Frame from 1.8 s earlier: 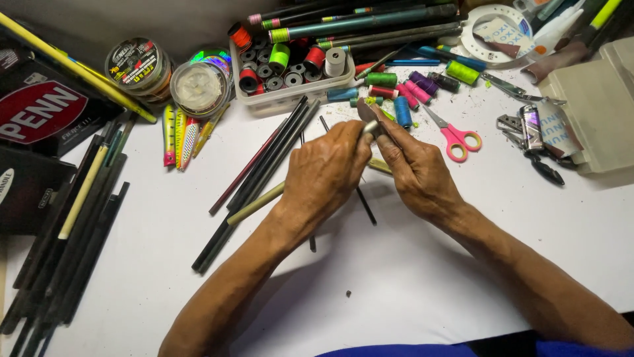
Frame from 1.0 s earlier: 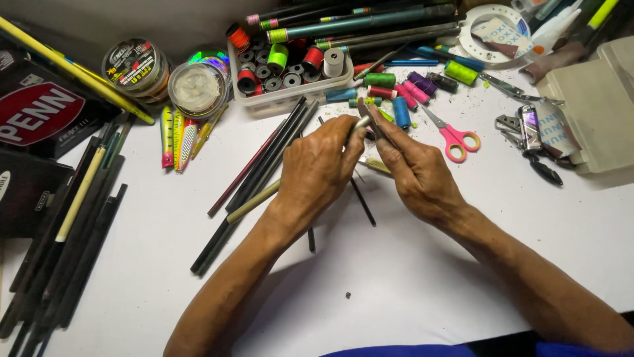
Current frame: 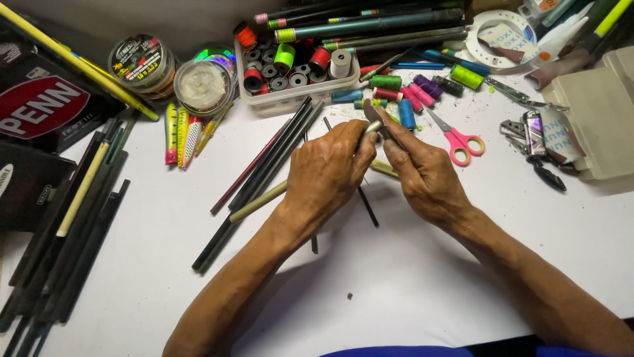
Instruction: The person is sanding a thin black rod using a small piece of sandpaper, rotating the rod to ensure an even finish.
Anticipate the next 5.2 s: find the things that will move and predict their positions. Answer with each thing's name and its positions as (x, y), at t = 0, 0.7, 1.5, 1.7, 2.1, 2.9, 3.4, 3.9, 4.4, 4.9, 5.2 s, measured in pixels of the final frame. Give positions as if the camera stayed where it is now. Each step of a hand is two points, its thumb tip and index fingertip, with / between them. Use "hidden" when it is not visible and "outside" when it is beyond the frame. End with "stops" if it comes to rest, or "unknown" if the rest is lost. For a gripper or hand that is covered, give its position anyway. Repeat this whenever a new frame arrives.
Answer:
small brown sandpaper piece: (372, 114) (371, 116) (370, 118) (369, 119) (390, 107) (394, 105) (367, 118) (394, 106) (372, 117) (377, 122) (369, 119)
left hand: (375, 135)/(367, 133) (378, 141)/(367, 131) (367, 141)/(359, 123) (366, 143)/(359, 127) (364, 134)/(355, 122) (355, 131)/(344, 130) (375, 144)/(362, 144) (355, 133)/(350, 129) (374, 140)/(367, 132) (355, 128)/(353, 122) (367, 137)/(363, 129)
right hand: (387, 138)/(372, 103) (387, 142)/(375, 111) (385, 142)/(371, 112) (383, 143)/(369, 113) (390, 142)/(376, 111) (409, 132)/(396, 104) (385, 147)/(369, 115) (399, 134)/(382, 104) (390, 140)/(372, 106) (396, 139)/(379, 109) (385, 145)/(370, 113)

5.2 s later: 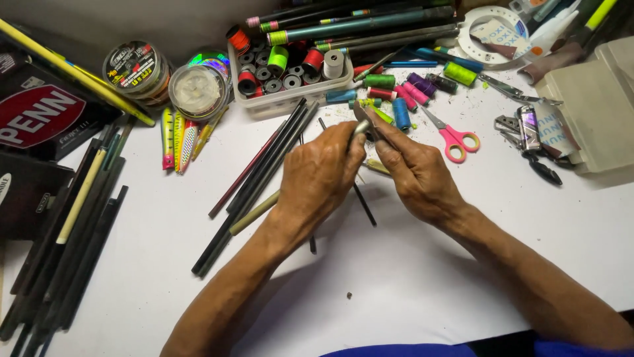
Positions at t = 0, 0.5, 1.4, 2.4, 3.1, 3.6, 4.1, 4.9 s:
small brown sandpaper piece: (364, 119) (367, 120) (387, 108) (367, 117) (368, 117) (367, 119) (385, 112) (367, 120)
left hand: (362, 137)/(359, 129) (364, 145)/(358, 129) (364, 135)/(357, 123) (373, 149)/(366, 131) (372, 141)/(365, 130) (367, 140)/(360, 127) (361, 130)/(359, 123) (363, 135)/(358, 130)
right hand: (381, 145)/(365, 113) (382, 145)/(367, 113) (393, 131)/(379, 100) (384, 140)/(369, 111) (383, 141)/(368, 110) (377, 143)/(361, 110) (390, 142)/(375, 109) (377, 143)/(362, 111)

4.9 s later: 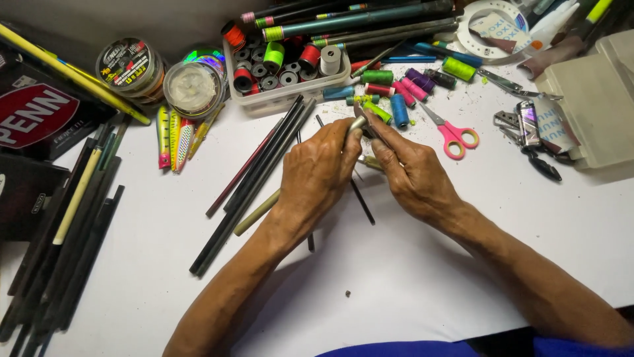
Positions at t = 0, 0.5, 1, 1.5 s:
left hand: (359, 132)/(354, 127) (371, 137)/(359, 139) (352, 127)/(348, 134) (350, 123)/(348, 134)
right hand: (372, 140)/(357, 108) (380, 137)/(366, 104) (391, 135)/(372, 104) (387, 138)/(372, 108)

